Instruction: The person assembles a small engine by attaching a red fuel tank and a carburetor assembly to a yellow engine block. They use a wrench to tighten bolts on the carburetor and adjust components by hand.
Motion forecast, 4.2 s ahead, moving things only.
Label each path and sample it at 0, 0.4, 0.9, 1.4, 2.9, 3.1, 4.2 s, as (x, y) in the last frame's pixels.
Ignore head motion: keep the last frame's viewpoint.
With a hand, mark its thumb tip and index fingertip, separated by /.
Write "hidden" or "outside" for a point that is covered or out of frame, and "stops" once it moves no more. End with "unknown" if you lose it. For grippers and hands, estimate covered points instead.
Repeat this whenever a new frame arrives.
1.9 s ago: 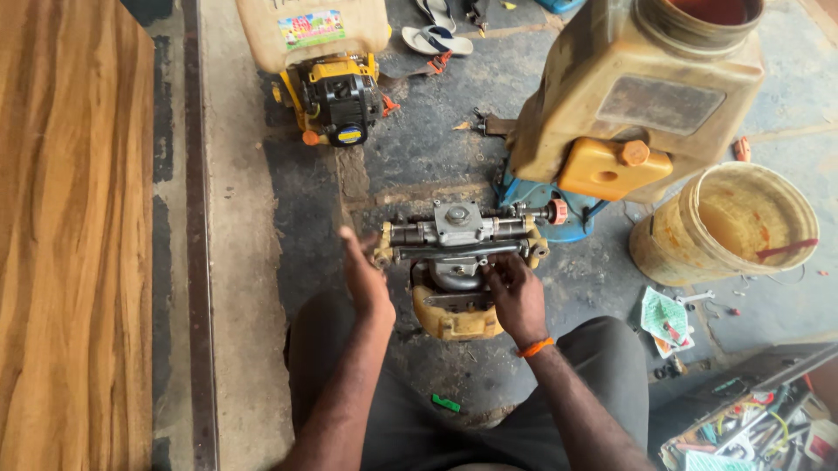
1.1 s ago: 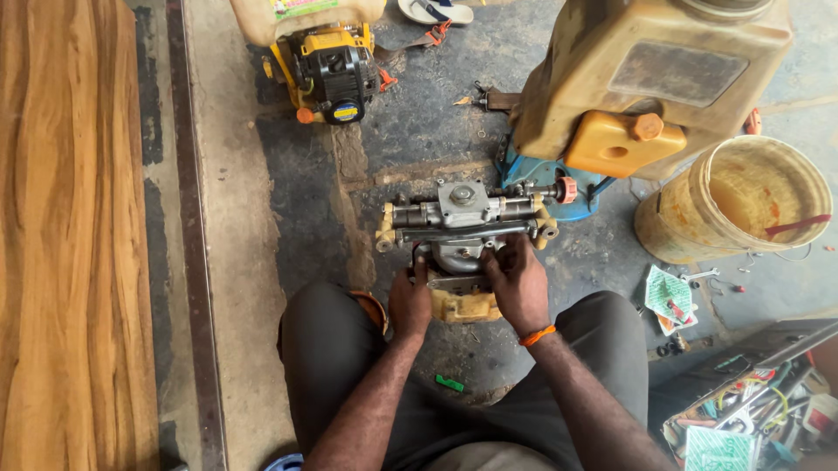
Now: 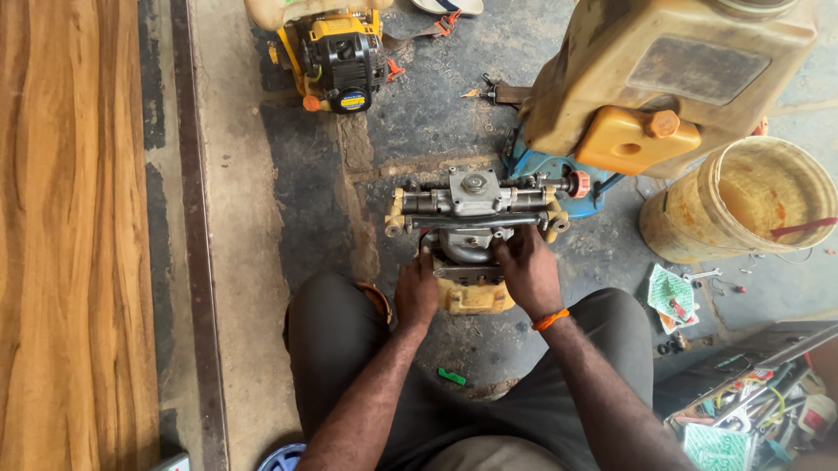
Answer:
left hand: (430, 260)/(426, 235) (432, 252)/(427, 242) (432, 257)/(426, 235) (433, 255)/(427, 237) (429, 239)/(431, 263) (426, 239)/(431, 260) (429, 239)/(428, 255)

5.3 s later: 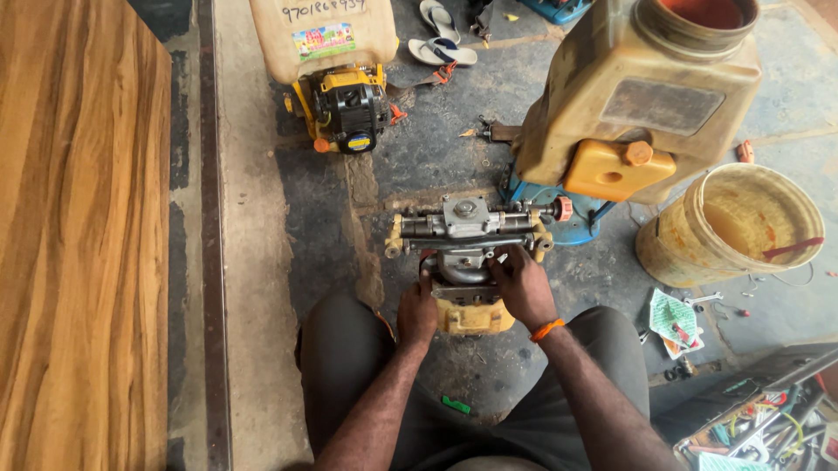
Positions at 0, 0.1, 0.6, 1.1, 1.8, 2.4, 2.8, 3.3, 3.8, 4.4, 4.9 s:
small engine with red cover, yellow tank and metal pump: (467, 260) (467, 260) (467, 260) (467, 260) (467, 260) (467, 260) (467, 260) (467, 260) (472, 258) (471, 277) (485, 274)
left hand: (432, 269)/(429, 279) (426, 267)/(432, 288) (425, 269)/(431, 288) (428, 268)/(429, 280) (427, 266)/(433, 286) (426, 269)/(427, 285) (475, 369)/(489, 363) (443, 334)/(434, 320) (466, 304)/(435, 318) (429, 258)/(429, 266) (498, 264)/(443, 220)
right hand: (490, 261)/(497, 254) (490, 261)/(496, 256) (491, 262)/(498, 257) (492, 262)/(496, 255) (489, 261)/(496, 258) (488, 268)/(497, 260) (512, 365)/(488, 382) (571, 248)/(569, 283) (473, 193)/(512, 214) (489, 272)/(481, 287) (474, 285)/(462, 287)

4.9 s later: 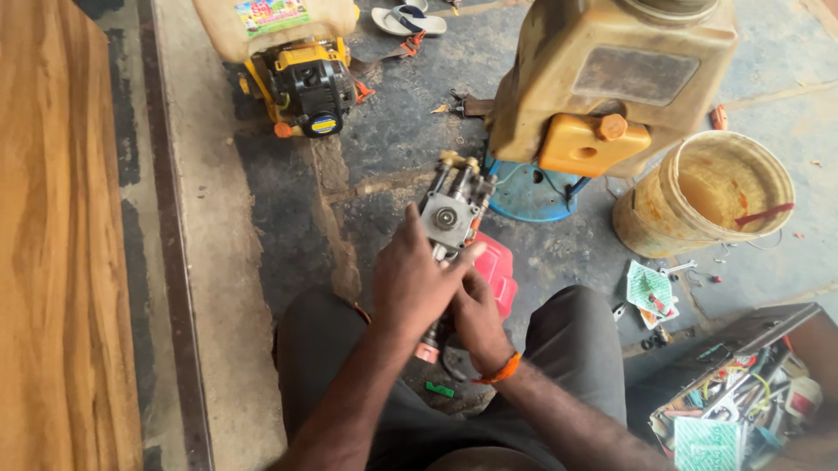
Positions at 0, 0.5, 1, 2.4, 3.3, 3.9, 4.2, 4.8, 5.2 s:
left hand: (470, 251)/(412, 207) (475, 249)/(424, 190) stops
right hand: (447, 273)/(436, 275) (534, 287)/(524, 281) (527, 278)/(508, 271) (473, 263)/(472, 247) (468, 261)/(475, 254) (468, 263)/(470, 251) stops

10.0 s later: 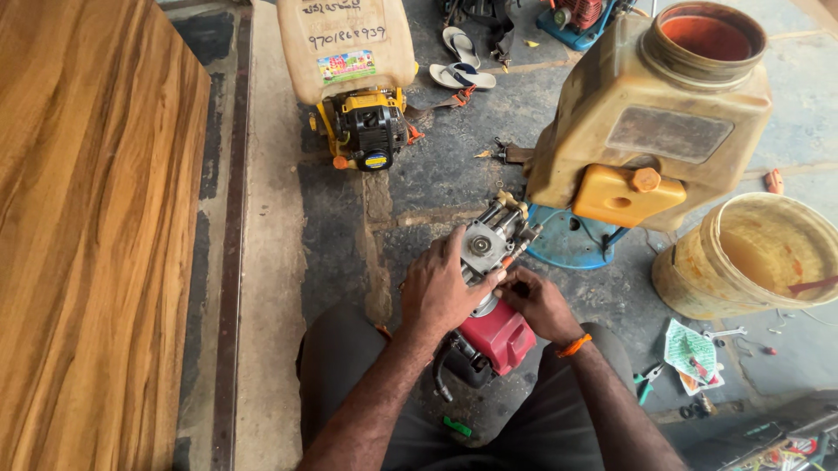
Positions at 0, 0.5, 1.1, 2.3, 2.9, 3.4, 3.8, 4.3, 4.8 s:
right hand: (498, 292)/(500, 287) (497, 293)/(497, 285) (498, 293)/(500, 286) (511, 316)/(500, 307) (491, 315)/(489, 307) (487, 320)/(494, 309) stops

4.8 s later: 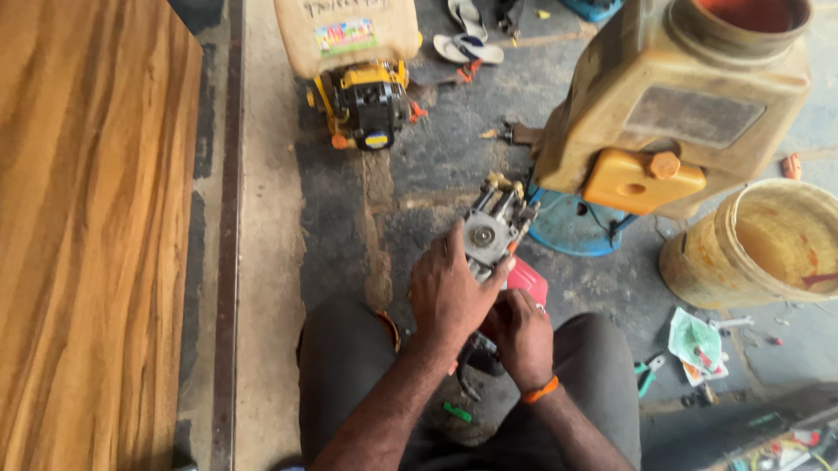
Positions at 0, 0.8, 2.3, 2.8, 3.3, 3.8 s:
left hand: (508, 262)/(458, 218) (507, 257)/(456, 214) (510, 264)/(457, 219) (512, 265)/(458, 220) (490, 278)/(462, 215) (465, 273)/(445, 216)
right hand: (489, 309)/(496, 304) (485, 310)/(496, 296) (487, 311)/(495, 301) (487, 306)/(496, 298) (562, 379)/(606, 344) outside

